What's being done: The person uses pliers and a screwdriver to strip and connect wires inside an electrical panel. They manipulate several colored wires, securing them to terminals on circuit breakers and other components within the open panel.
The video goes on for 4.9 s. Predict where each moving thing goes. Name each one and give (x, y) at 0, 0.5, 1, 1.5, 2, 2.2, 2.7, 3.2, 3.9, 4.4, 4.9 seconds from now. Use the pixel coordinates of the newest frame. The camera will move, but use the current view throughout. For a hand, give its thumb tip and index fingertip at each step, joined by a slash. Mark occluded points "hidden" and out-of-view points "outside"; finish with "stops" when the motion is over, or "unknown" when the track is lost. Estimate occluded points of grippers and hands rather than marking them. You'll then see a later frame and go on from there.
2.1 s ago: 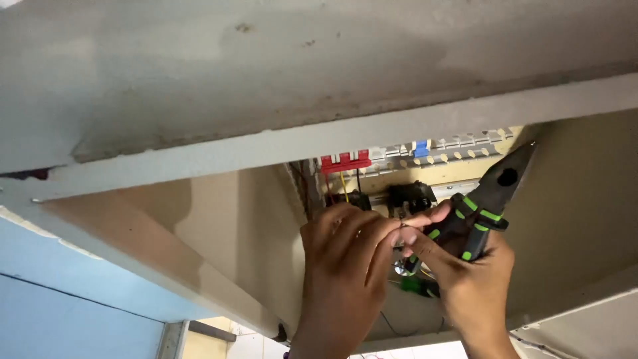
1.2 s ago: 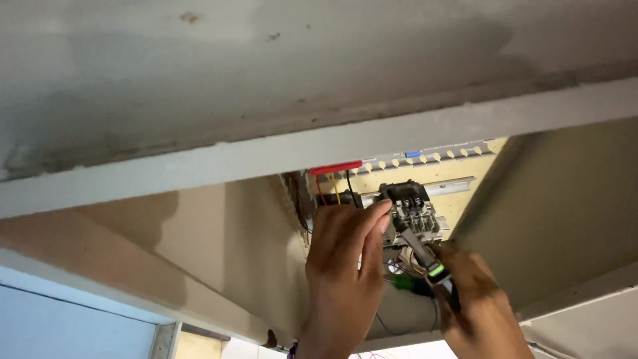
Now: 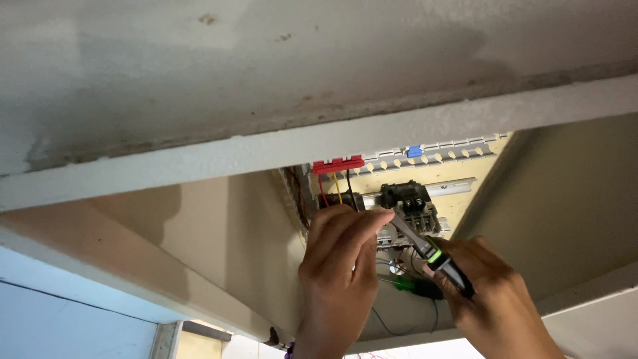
black and green pliers: (435, 256) (434, 256) (433, 258) (432, 257) (434, 256) (433, 254) (438, 266) (387, 331) (475, 241) (434, 216) (455, 233)
thin black wire: hidden hidden hidden hidden hidden hidden hidden hidden (408, 218) (401, 230) (400, 212)
left hand: (376, 228)/(386, 214) (378, 228)/(388, 213) (375, 226)/(385, 214) (370, 227)/(385, 216) (374, 227)/(386, 216) (370, 231)/(380, 207) (371, 234)/(388, 219) (382, 224)/(411, 215) (391, 236)/(402, 221) (388, 233)/(396, 230) (390, 225)/(394, 212)
right hand: (435, 276)/(432, 260) (434, 276)/(432, 257) (437, 279)/(431, 254) (438, 279)/(433, 258) (438, 277)/(440, 260) (416, 260)/(433, 250) (435, 282)/(440, 263) (412, 338)/(391, 322) (434, 253)/(422, 262) (406, 229)/(406, 258) (435, 246)/(405, 252)

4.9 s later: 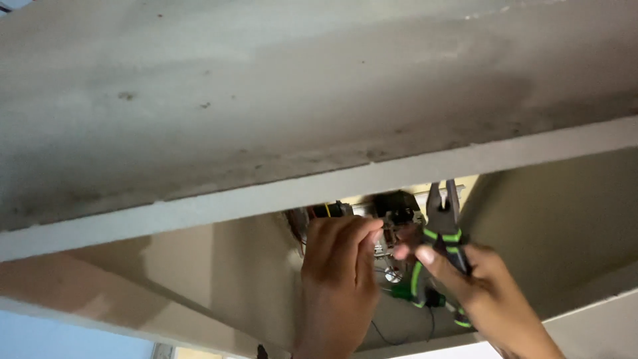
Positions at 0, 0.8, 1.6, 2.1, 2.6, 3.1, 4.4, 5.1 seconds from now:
black and green pliers: (442, 241) (428, 275) (433, 274) (431, 272) (434, 270) (431, 270) stops
left hand: (375, 237)/(378, 223) (373, 237)/(377, 223) (370, 245)/(373, 233) (359, 242)/(374, 227) (358, 241)/(371, 230) (356, 239)/(367, 226) (346, 243)/(366, 227) (345, 240)/(365, 226)
right hand: (422, 255)/(394, 260) (429, 294)/(413, 254) (451, 304)/(422, 249) (444, 295)/(423, 249) (459, 304)/(436, 246) (455, 300)/(428, 244) (452, 306)/(425, 247) (437, 297)/(418, 250)

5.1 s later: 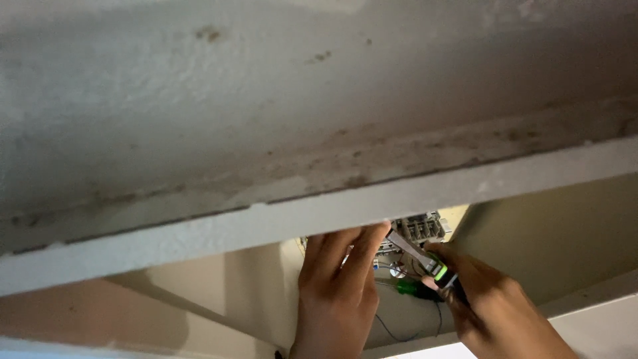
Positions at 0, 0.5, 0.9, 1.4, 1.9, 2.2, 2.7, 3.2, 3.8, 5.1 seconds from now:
black and green pliers: (440, 271) (439, 270) (438, 270) (446, 274) (449, 275) (446, 284) (457, 296) (448, 288) (434, 269) (440, 257)
left hand: (361, 239)/(384, 224) (365, 238)/(385, 225) (364, 239)/(385, 224) (355, 270)/(388, 237) (357, 251)/(387, 239) (359, 262)/(392, 239) (370, 235)/(388, 226) (374, 241)/(393, 230) (371, 242)/(384, 223) (366, 248)/(390, 240)
right hand: (450, 294)/(429, 247) (456, 298)/(431, 245) (458, 299)/(432, 248) (415, 287)/(427, 255) (442, 286)/(441, 251) (469, 298)/(448, 259) (434, 307)/(442, 278) (466, 314)/(437, 255) (434, 291)/(422, 249) (444, 279)/(436, 255)

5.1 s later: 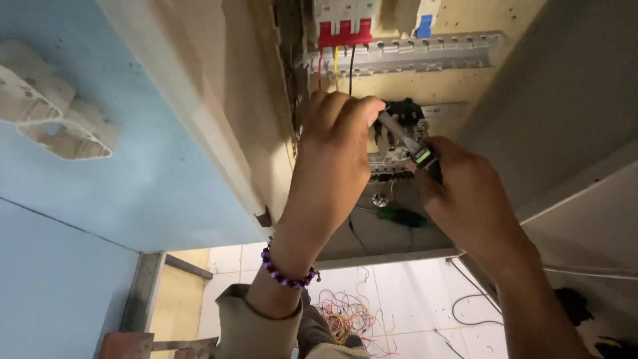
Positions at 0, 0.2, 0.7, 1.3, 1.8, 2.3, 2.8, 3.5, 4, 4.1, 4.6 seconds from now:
black and green pliers: (421, 155) (419, 152) (418, 155) (412, 154) (413, 155) (421, 151) (431, 153) (424, 183) (439, 179) (434, 172) (417, 161)
left hand: (354, 123)/(379, 111) (358, 122)/(377, 108) (365, 111)/(378, 100) (372, 108)/(383, 98) (371, 114)/(382, 101) (377, 118)/(380, 108) (389, 118)/(392, 108) (360, 133)/(390, 116) (380, 109)/(384, 94) stops
right hand: (421, 173)/(418, 155) (416, 174)/(411, 150) (409, 175)/(407, 142) (410, 181)/(405, 145) (402, 169)/(412, 149) (420, 167)/(423, 141) (475, 173)/(466, 159) (463, 196)/(449, 178) (419, 193)/(426, 193) (439, 200)/(426, 181) (440, 197)/(419, 146)

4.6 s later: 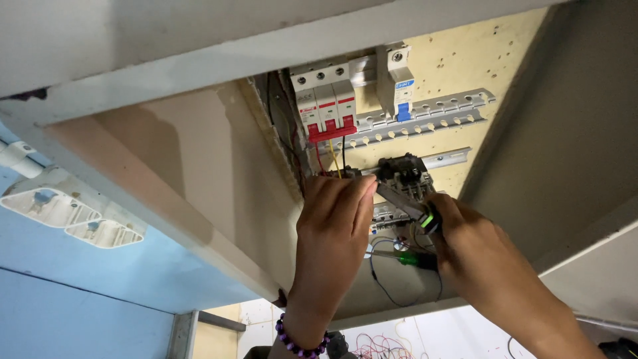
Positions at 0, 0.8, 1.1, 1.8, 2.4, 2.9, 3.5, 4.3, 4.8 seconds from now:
black and green pliers: (425, 218) (422, 215) (424, 215) (432, 241) (422, 227) (422, 220) (421, 216) (427, 210) (417, 274)
left hand: (374, 190)/(375, 178) (368, 190)/(371, 177) (359, 191)/(370, 179) (351, 195)/(369, 184) (372, 191)/(374, 181) (371, 191)/(373, 179) (363, 188)/(373, 178) (372, 191)/(373, 190) (369, 190)/(365, 183)
right hand: (453, 253)/(424, 203) (439, 245)/(422, 204) (422, 235)/(427, 206) (416, 253)/(429, 250) (412, 244)/(411, 214) (417, 236)/(419, 214) (424, 238)/(419, 202) (426, 226)/(415, 193) (452, 315)/(449, 298)

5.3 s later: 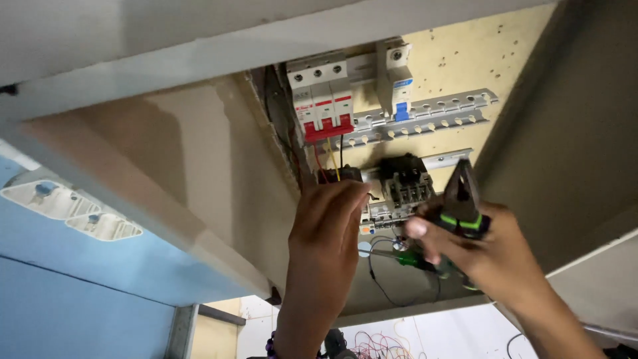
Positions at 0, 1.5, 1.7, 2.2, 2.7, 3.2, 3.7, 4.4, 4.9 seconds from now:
black and green pliers: (461, 223) (403, 197) (403, 203) (402, 204) (406, 210) (417, 231) (414, 242) (399, 287) (400, 284)
thin black wire: (372, 195) (350, 204) (353, 199) (360, 200) (364, 194) (366, 214) (367, 215) (353, 222) (350, 233)
left hand: (365, 207)/(367, 185) (348, 209)/(337, 198) (365, 197)/(364, 205) (364, 194)/(363, 201) (371, 188)/(372, 199) (365, 201)/(363, 215) (362, 199)/(368, 197) (354, 224)/(352, 204) (347, 235)/(352, 226)
right hand: (409, 228)/(426, 253) (373, 208)/(374, 212) (367, 212)/(370, 222) (375, 216)/(371, 227) (372, 214)/(374, 230) (375, 219)/(377, 218) (395, 230)/(374, 242) (376, 289)/(359, 301) (374, 280)/(361, 296)

